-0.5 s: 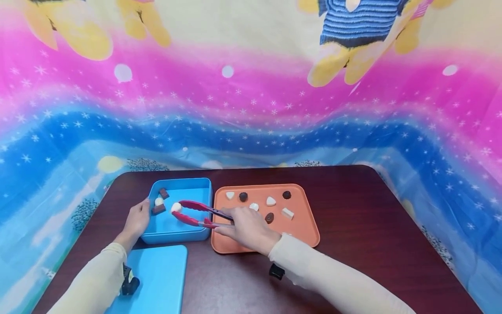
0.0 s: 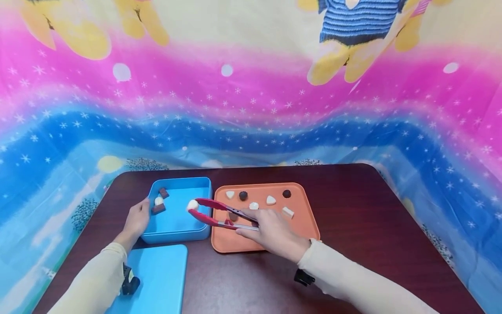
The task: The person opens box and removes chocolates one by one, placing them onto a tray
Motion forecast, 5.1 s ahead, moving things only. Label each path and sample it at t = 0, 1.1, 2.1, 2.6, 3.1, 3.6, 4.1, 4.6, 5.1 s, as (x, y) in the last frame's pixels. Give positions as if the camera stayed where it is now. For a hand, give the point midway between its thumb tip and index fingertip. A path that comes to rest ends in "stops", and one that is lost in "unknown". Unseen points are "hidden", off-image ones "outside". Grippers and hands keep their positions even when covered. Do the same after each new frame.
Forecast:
red-tipped metal tongs: (224, 215) (263, 230) (278, 237) (274, 230) (260, 225) (239, 220) (220, 209) (204, 200) (191, 197)
white heart-shaped chocolate: (193, 205) (231, 218) (244, 228) (244, 228) (244, 228) (244, 228) hidden hidden hidden
right hand: (237, 224) (275, 237) (287, 243) (282, 233) (268, 230) (246, 226) (228, 216) (212, 206) (200, 204)

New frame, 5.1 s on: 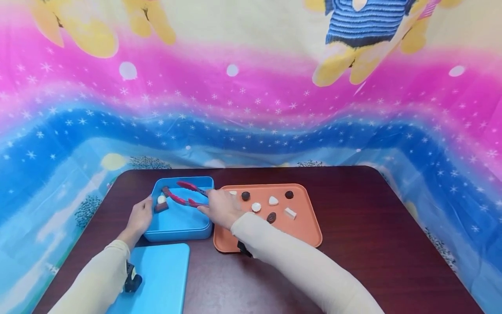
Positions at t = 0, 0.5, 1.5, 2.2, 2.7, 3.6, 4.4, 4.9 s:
red-tipped metal tongs: (195, 196) (189, 198) (188, 201) (187, 200) (193, 202) (206, 211) (225, 216) (242, 220)
brown rectangular chocolate: (166, 191) (166, 191) (167, 190) (164, 191) (167, 192) (172, 199) (187, 200) (203, 202)
right hand: (203, 203) (198, 206) (197, 211) (196, 211) (203, 210) (217, 221) (235, 224) (254, 228)

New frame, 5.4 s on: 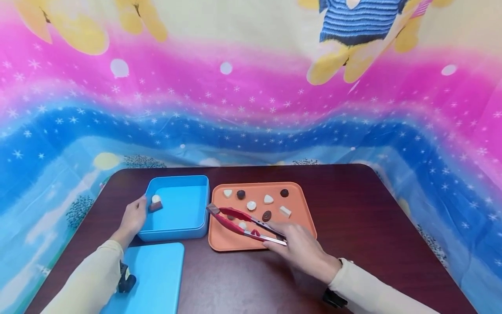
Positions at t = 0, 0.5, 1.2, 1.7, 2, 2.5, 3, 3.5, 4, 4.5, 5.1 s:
red-tipped metal tongs: (253, 227) (274, 231) (290, 237) (289, 237) (285, 230) (270, 222) (242, 217) (215, 208) (195, 207) (183, 208) (177, 209)
brown rectangular chocolate: (213, 209) (233, 211) (251, 220) stops
right hand: (265, 237) (284, 238) (302, 246) (299, 245) (297, 237) (281, 226) (250, 223) (221, 216) (202, 210) (194, 212) (188, 214)

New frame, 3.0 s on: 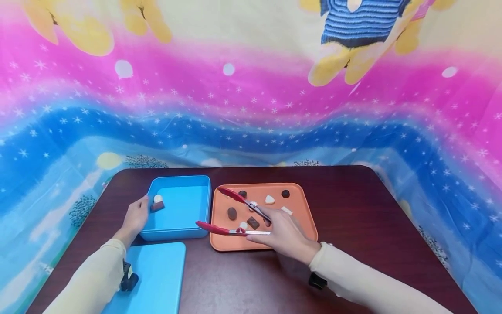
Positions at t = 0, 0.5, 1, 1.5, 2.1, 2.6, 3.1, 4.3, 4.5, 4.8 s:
red-tipped metal tongs: (244, 216) (216, 208) (197, 207) (185, 207) (179, 208) (180, 210) (185, 207) (201, 214) (205, 215) (215, 218)
brown rectangular chocolate: (158, 207) (158, 207) (158, 207) (158, 207) (157, 206) (156, 208) (158, 202) (168, 205) (171, 207) (182, 209)
right hand: (252, 223) (223, 216) (204, 210) (196, 211) (190, 214) (189, 219) (195, 212) (212, 222) (216, 223) (227, 224)

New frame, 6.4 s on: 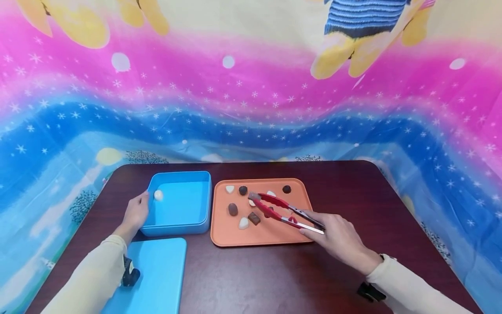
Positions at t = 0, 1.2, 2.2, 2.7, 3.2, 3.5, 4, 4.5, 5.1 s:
red-tipped metal tongs: (289, 214) (320, 214) (281, 207) (241, 210) (214, 201) (201, 200) (183, 201) stops
brown rectangular chocolate: (254, 197) (290, 198) stops
right hand: (305, 221) (332, 221) (290, 216) (251, 216) (222, 208) (208, 205) (193, 212) (191, 210) (190, 208)

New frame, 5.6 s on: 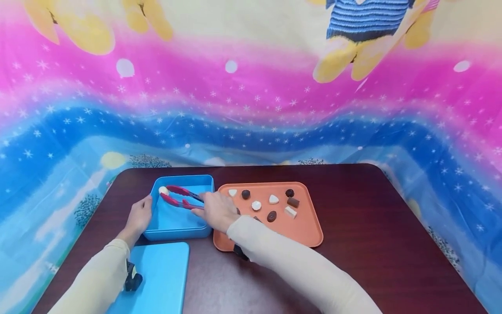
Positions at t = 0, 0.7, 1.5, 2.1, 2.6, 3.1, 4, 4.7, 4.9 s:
red-tipped metal tongs: (188, 199) (199, 205) (216, 209) (239, 211) (251, 220) (256, 228) (259, 242) stops
round white chocolate: (163, 191) (168, 196) (182, 197) (203, 198) (215, 208) (220, 217) (223, 231) stops
right hand: (196, 205) (207, 210) (226, 218) (248, 218) (262, 227) (269, 236) (272, 249) stops

